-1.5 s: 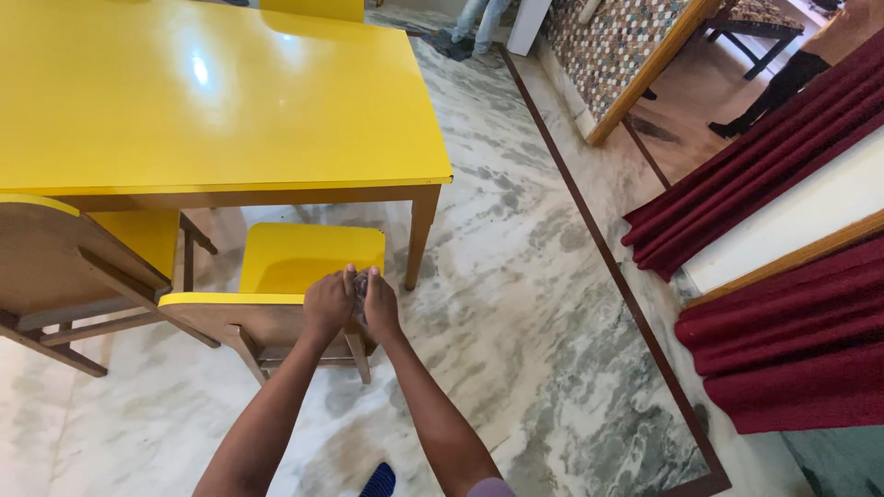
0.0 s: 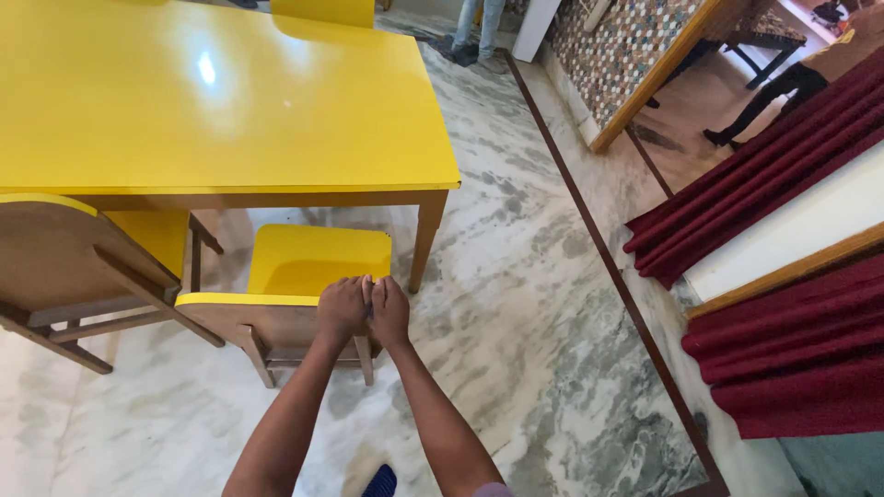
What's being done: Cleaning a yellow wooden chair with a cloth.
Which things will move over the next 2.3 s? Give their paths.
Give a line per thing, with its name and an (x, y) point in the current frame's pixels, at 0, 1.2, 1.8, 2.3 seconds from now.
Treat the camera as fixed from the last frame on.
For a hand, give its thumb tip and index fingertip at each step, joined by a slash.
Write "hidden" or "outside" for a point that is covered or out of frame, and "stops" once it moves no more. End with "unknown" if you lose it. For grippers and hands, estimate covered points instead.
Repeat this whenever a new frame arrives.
small grey cloth: (369, 308) (334, 316) (321, 336) (333, 332)
left hand: (369, 282)/(365, 290) (322, 291)/(314, 306) (302, 306)/(295, 317) (294, 298)/(289, 306)
right hand: (378, 277)/(377, 289) (322, 306)/(330, 309) (306, 340)/(318, 325) (338, 323)/(340, 321)

